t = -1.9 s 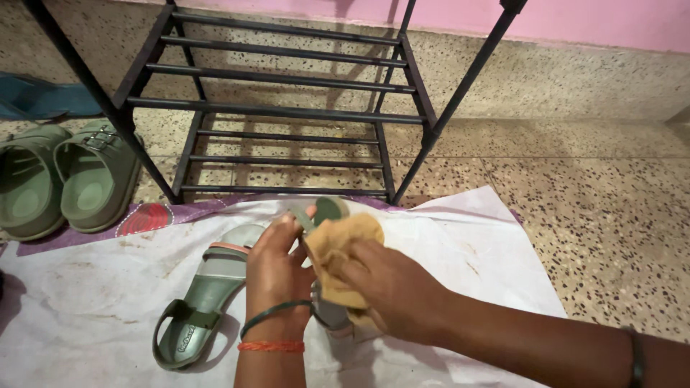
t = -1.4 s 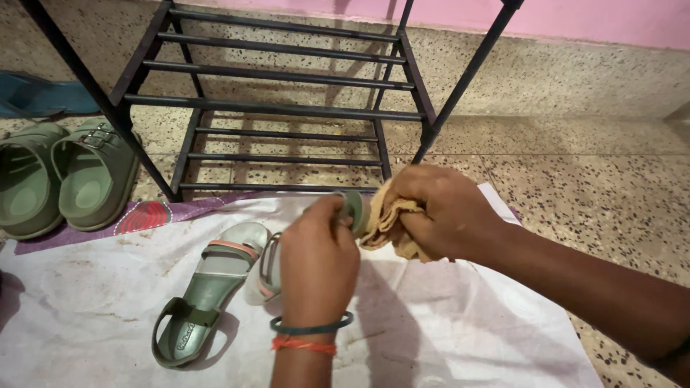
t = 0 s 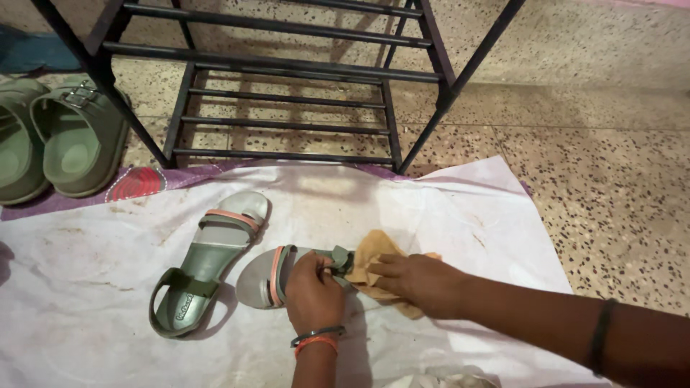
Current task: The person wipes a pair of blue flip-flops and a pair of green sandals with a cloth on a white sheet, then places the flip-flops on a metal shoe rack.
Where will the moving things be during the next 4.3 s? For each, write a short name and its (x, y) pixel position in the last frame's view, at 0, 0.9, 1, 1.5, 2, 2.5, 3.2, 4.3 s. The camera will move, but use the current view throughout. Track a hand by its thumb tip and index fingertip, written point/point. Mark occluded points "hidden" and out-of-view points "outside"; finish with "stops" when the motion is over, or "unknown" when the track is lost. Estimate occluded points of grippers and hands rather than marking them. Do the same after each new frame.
tan wiping cloth: (379, 269) (430, 227) (428, 227) (436, 218) (367, 231) (317, 245) (312, 248) (288, 234)
green sandal with orange strap: (302, 276) (306, 276) (307, 279) (359, 262) (334, 265) stops
green sandal with orange strap: (210, 262) (210, 262) (210, 262) (210, 262) (210, 262) (197, 265) (274, 263) (281, 258)
left hand: (325, 271)/(326, 263) (362, 279)/(345, 246) (363, 280)/(351, 251) (380, 290)/(392, 266) (287, 276)/(258, 246) (213, 300)/(203, 288) (286, 288)/(279, 285) (258, 308)/(250, 273)
right hand: (406, 299)/(374, 284) (424, 237)/(411, 234) (426, 237)/(414, 232) (427, 223)/(416, 217) (379, 236)/(366, 230) (331, 251)/(315, 243) (324, 255)/(309, 247) (290, 289)/(280, 241)

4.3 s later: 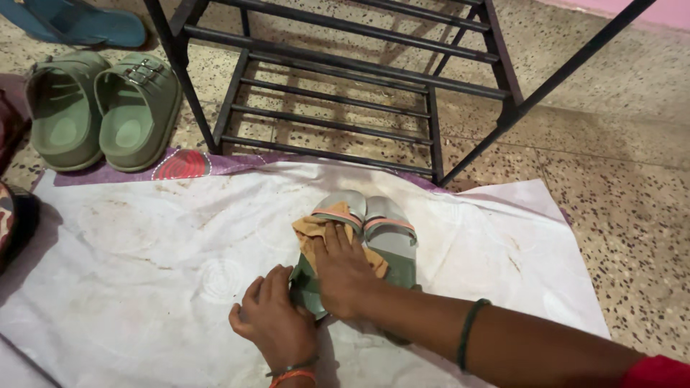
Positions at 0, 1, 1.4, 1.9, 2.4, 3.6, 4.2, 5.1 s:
tan wiping cloth: (329, 235) (329, 239) (360, 199) (343, 197) (371, 218) (403, 255) (343, 285) (360, 262)
green sandal with orange strap: (321, 259) (329, 248) (327, 254) (328, 251) (329, 256) (321, 269) (321, 268) (325, 273)
left hand: (293, 306)/(289, 270) (313, 266)/(297, 241) (349, 267)/(329, 241) (342, 275)/(328, 246) (343, 279)/(326, 248) (277, 288)/(274, 283) (281, 296)/(281, 271) (293, 281)/(275, 274)
right hand: (326, 291)/(320, 241) (327, 288)/(315, 270) (377, 200)/(369, 201) (355, 230)/(333, 210) (387, 239)/(377, 230) (359, 296)/(357, 287) (344, 297)/(357, 286) (374, 272)/(361, 266)

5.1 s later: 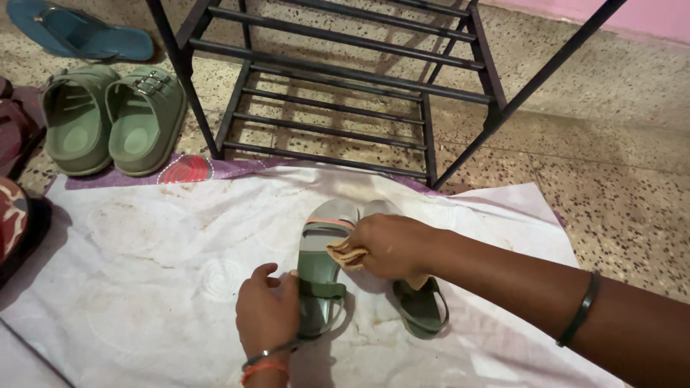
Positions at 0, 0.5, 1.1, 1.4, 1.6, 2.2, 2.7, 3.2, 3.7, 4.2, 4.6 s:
tan wiping cloth: (354, 254) (350, 259) (300, 267) (314, 255) (302, 262) (313, 273) (319, 309) (344, 297) (328, 285) (344, 257) (351, 255)
left hand: (291, 275)/(273, 269) (301, 320)/(305, 316) (323, 315)/(322, 314) (329, 318)/(326, 320) (330, 321)/(317, 323) (325, 313)/(324, 322) (281, 291)/(310, 310) (289, 289)/(309, 303) (276, 288)/(294, 308) (270, 288)/(289, 307) (282, 283)/(295, 310)
right hand: (367, 263)/(355, 258) (365, 263)/(350, 261) (327, 295)/(298, 288) (328, 288)/(325, 285) (322, 300)/(316, 296) (345, 296)/(317, 286) (346, 363)/(324, 348) (371, 340)/(355, 339) (358, 330)/(358, 324) (360, 301)/(346, 294) (366, 294)/(354, 288)

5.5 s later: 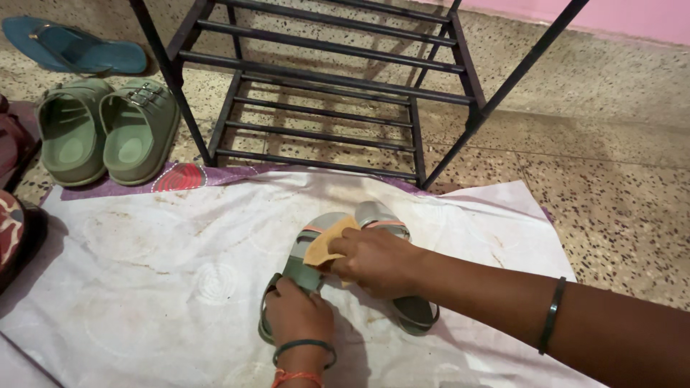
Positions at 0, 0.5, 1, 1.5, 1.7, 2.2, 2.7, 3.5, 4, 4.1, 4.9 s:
tan wiping cloth: (332, 244) (332, 246) (292, 245) (273, 269) (301, 284) (292, 266) (325, 298) (357, 189) (319, 224) (331, 226) (406, 217)
green sandal with orange strap: (304, 272) (306, 268) (299, 280) (306, 254) (305, 260) (306, 267) (307, 266) (308, 266) (302, 263) (300, 262) (303, 271)
left hand: (315, 293)/(288, 283) (277, 277)/(276, 268) (247, 278)/(283, 267) (223, 282)/(269, 258) (226, 280)/(265, 263) (232, 275)/(266, 261) (254, 269)/(266, 268) (286, 235)/(310, 235) (269, 237)/(309, 225) (269, 237)/(308, 227) (313, 243)/(306, 243)
right hand: (355, 277)/(328, 273) (350, 278)/(317, 272) (311, 263)/(282, 252) (309, 317)/(262, 280) (342, 325)/(293, 309) (327, 287)/(292, 270) (356, 316)/(324, 310) (373, 206)/(359, 169) (344, 257)/(307, 236) (351, 260)/(320, 242) (421, 224)/(398, 208)

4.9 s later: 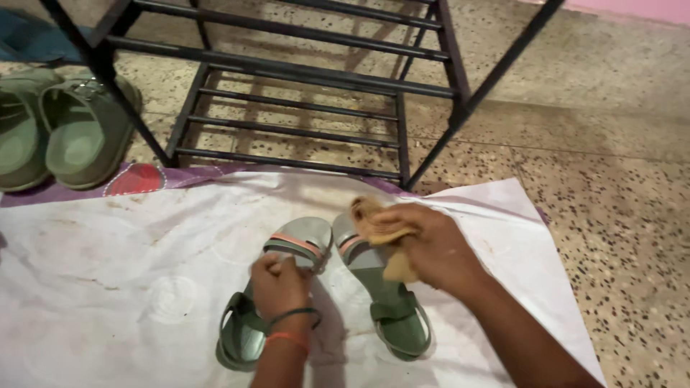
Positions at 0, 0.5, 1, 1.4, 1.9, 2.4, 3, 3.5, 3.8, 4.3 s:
tan wiping cloth: (386, 234) (449, 264) (448, 270) (417, 328) (391, 225) (413, 270) (397, 243) (390, 223) (405, 237) (386, 281)
green sandal with orange strap: (379, 285) (393, 282) (390, 284) (382, 290) (375, 289) (371, 292) (372, 292) (373, 294) (373, 295) (365, 305)
green sandal with orange strap: (272, 291) (289, 287) stops
left hand: (288, 255)/(281, 254) (375, 270)/(360, 231) (372, 282)/(367, 232) (367, 266)/(366, 236) (362, 278)/(356, 251) (370, 286)/(350, 260) (368, 286)/(357, 278) (366, 285)/(360, 284) (366, 285)/(360, 283) (359, 277)/(352, 274)
right hand: (402, 242)/(377, 223) (465, 264)/(443, 240) (459, 268)/(446, 247) (421, 315)/(411, 296) (396, 249)/(381, 224) (423, 286)/(399, 263) (414, 273)/(388, 250) (385, 252)/(372, 241) (402, 263)/(382, 244) (385, 330)/(372, 288)

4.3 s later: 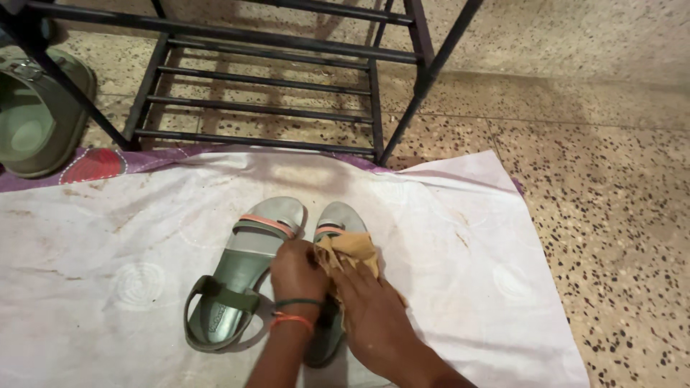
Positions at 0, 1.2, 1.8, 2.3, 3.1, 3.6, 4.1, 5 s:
tan wiping cloth: (351, 257) (343, 241) (344, 273) (340, 265) (350, 252) (364, 246) (361, 250) (357, 245)
left hand: (326, 256)/(319, 253) (333, 300)/(300, 238) (334, 301)/(300, 240) (319, 278)/(309, 237) (320, 252)/(312, 227) (325, 263)/(309, 240) (326, 256)/(304, 229) (326, 272)/(308, 241)
right hand: (351, 305)/(337, 265) (347, 294)/(327, 255) (368, 280)/(344, 263) (341, 293)/(343, 261) (336, 307)/(334, 256) (336, 280)/(335, 241) (339, 282)/(333, 247) (331, 273)/(334, 244)

